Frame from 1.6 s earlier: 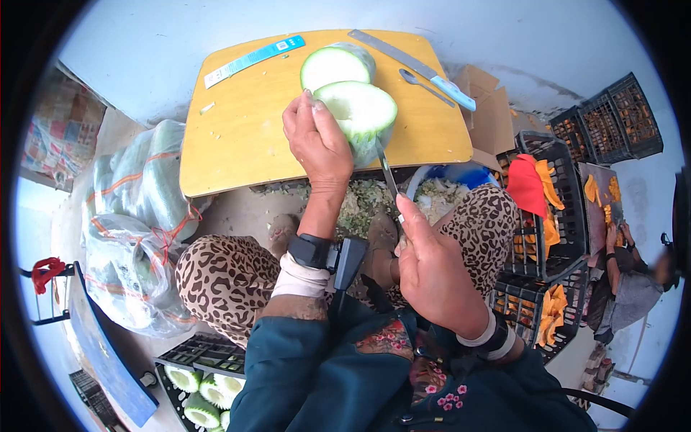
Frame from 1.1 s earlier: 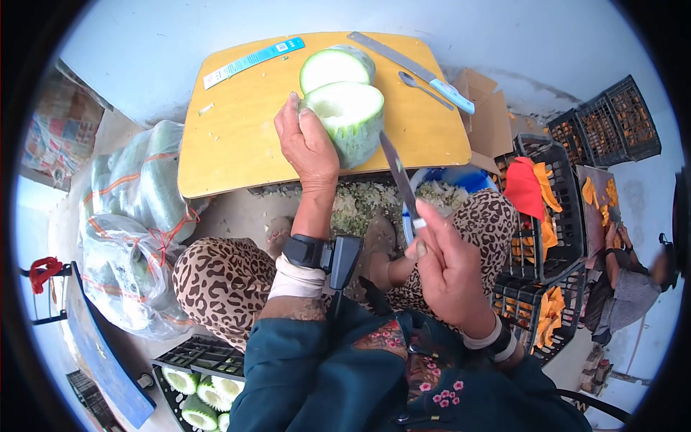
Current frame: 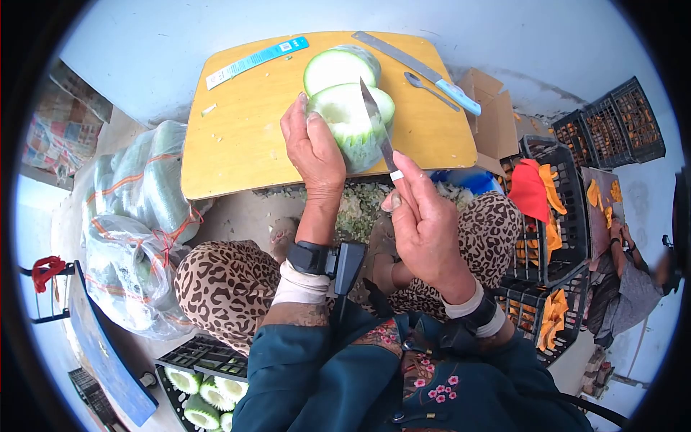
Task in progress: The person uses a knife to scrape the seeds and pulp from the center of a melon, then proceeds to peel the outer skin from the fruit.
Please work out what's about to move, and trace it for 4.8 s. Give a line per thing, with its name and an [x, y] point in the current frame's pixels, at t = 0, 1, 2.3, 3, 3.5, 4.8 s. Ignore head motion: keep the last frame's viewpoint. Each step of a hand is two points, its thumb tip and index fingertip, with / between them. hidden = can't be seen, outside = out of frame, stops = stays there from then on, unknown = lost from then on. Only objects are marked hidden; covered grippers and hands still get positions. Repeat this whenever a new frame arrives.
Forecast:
paring knife with pink handle: [390, 159] [391, 161] [401, 185] [406, 180] [409, 186] [399, 160]
right hand: [400, 200]/[398, 154] [398, 199]/[398, 156] [409, 226]/[410, 181] [414, 224]/[413, 178] [418, 225]/[416, 179] [411, 204]/[408, 156]

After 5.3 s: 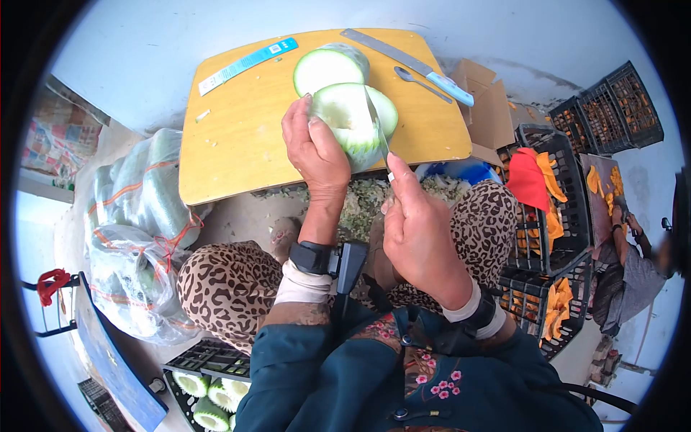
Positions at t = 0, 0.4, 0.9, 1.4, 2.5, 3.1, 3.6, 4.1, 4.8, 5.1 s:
hollowed green melon half: [354, 122] [362, 127] [336, 118] [346, 120] hidden [350, 123] [353, 124] stops
paring knife with pink handle: [387, 160] [389, 198] [402, 200] [401, 197] [388, 161] [384, 156] [383, 176] [403, 189] [446, 183] [413, 189]
left hand: [314, 122]/[310, 99] [319, 122]/[318, 98] [287, 120]/[290, 100] [300, 119]/[303, 97] unknown
right hand: [396, 204]/[394, 155] [393, 250]/[395, 203] [411, 241]/[410, 196] [429, 247]/[414, 203] [396, 202]/[395, 157] [394, 189]/[391, 150] [386, 214]/[390, 172] [409, 232]/[408, 186] [468, 233]/[455, 187] [423, 225]/[420, 182]

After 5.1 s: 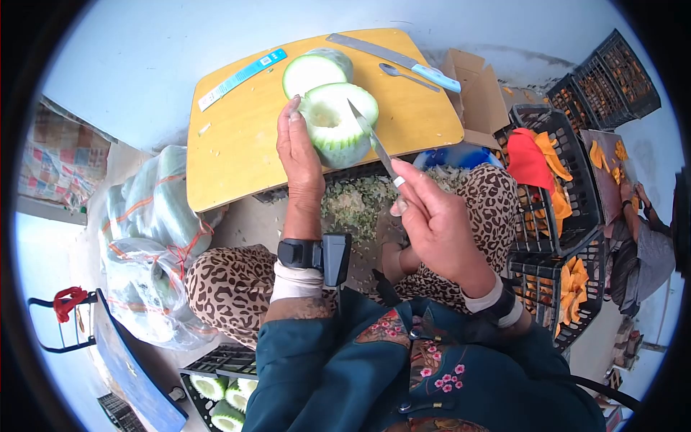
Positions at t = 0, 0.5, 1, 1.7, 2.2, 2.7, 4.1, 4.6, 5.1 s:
paring knife with pink handle: [391, 170] [390, 169] [389, 173] [386, 177] [376, 155] [377, 158] [374, 147] [400, 193] [415, 179]
left hand: [292, 112]/[300, 97] [310, 111]/[293, 103] [309, 111]/[295, 103] [309, 115]/[294, 104] [312, 120]/[297, 104] [313, 118]/[305, 101] [357, 154]/[308, 101] [357, 148]/[315, 98] [349, 157]/[301, 96]
right hand: [406, 203]/[397, 163] [402, 204]/[395, 162] [400, 210]/[396, 170] [397, 215]/[393, 174] [390, 190]/[382, 145] [386, 197]/[383, 150] [384, 188]/[381, 142] [416, 229]/[407, 185] [440, 225]/[426, 179]

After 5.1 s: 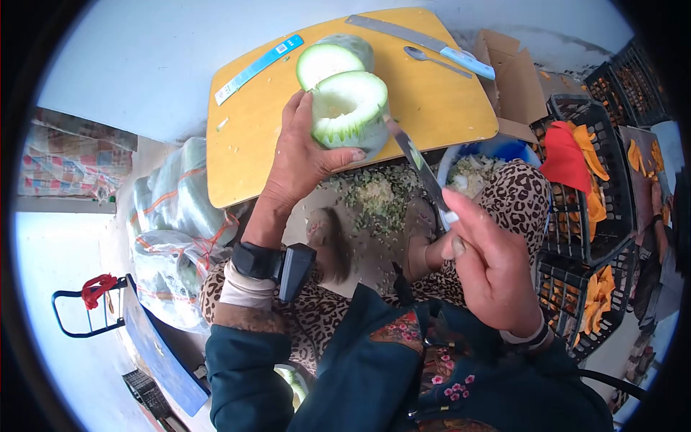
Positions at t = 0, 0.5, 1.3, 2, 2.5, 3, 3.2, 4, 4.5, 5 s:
paring knife with pink handle: [434, 194] [399, 165] [395, 153] [391, 160] [390, 173] [404, 183] [403, 179] [415, 175] [431, 166] [417, 183]
right hand: [458, 247]/[446, 196] [415, 208]/[407, 159] [411, 191]/[401, 146] [403, 199]/[398, 151] [401, 212]/[398, 166] [423, 218]/[409, 177] [419, 220]/[410, 178] [439, 206]/[426, 165] [441, 202]/[440, 164] [430, 222]/[430, 182]

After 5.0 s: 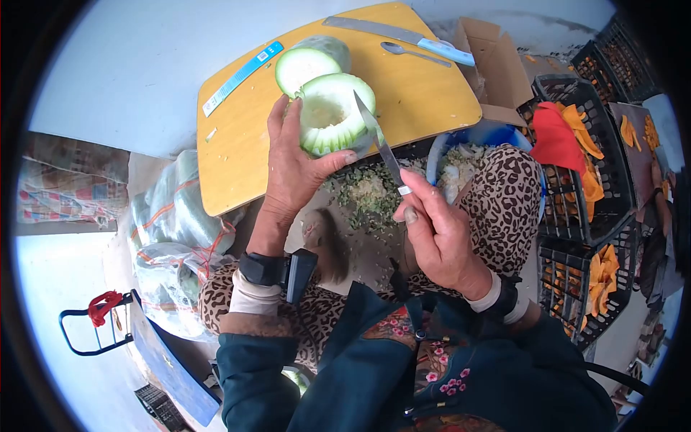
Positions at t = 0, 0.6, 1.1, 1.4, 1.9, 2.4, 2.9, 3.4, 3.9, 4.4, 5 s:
hollowed green melon half: [337, 114] [337, 116] [333, 117] [340, 118] [342, 120] [344, 121] [332, 115] [333, 115] [331, 115] [326, 115] [320, 115]
paring knife with pink handle: [395, 174] [390, 180] [387, 174] [382, 161] [387, 172] [401, 198] [404, 199] [382, 161] [373, 152] [367, 153] [350, 138]
left hand: [359, 158]/[297, 99] [358, 164]/[296, 98] [358, 165]/[305, 100] [364, 168]/[310, 101] [367, 168]/[306, 102] [365, 171]/[306, 101] [353, 161]/[289, 102] [355, 161]/[290, 102] [353, 161]/[287, 101] [347, 160]/[284, 106] [340, 154]/[283, 106]
right hand: [412, 212]/[407, 171] [405, 219]/[398, 175] [408, 209]/[394, 165] [398, 196]/[389, 155] [404, 208]/[395, 166] [418, 238]/[409, 196] [423, 237]/[414, 194] [398, 196]/[390, 155] [386, 190]/[381, 147] [385, 188]/[376, 148] [367, 178]/[359, 134]

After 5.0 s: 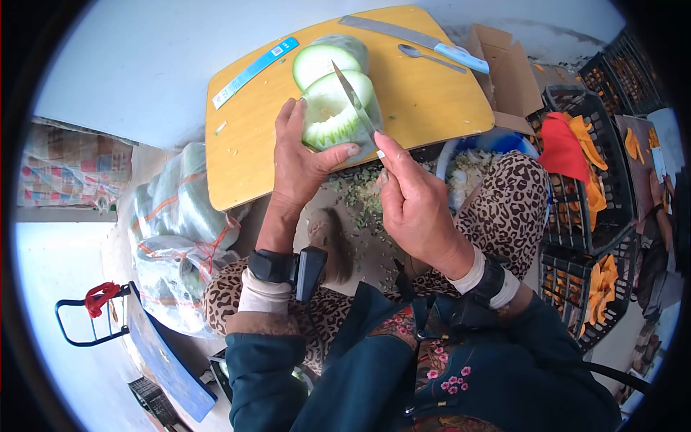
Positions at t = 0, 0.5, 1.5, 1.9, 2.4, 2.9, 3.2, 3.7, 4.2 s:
hollowed green melon half: [340, 112] [343, 112] [346, 113] [351, 117] [354, 117] [352, 118] [358, 118] [330, 120] [334, 128]
paring knife with pink handle: [374, 138] [379, 148] [393, 169] [439, 165] [416, 168] [443, 122] [420, 102] [388, 99] [386, 97]
left hand: [360, 154]/[301, 101] [360, 157]/[301, 102] [364, 162]/[303, 100] [370, 168]/[307, 101] [371, 163]/[295, 101] [374, 164]/[312, 108] [374, 168]/[312, 107] [353, 169]/[284, 115] [360, 181]/[283, 134]
right hand: [389, 179]/[384, 134] [392, 188]/[389, 147] [414, 206]/[399, 170] [440, 198]/[446, 161] [418, 200]/[421, 165] [432, 151]/[431, 135] [416, 116]/[412, 104] [387, 115]/[379, 101] [382, 119]/[379, 104]

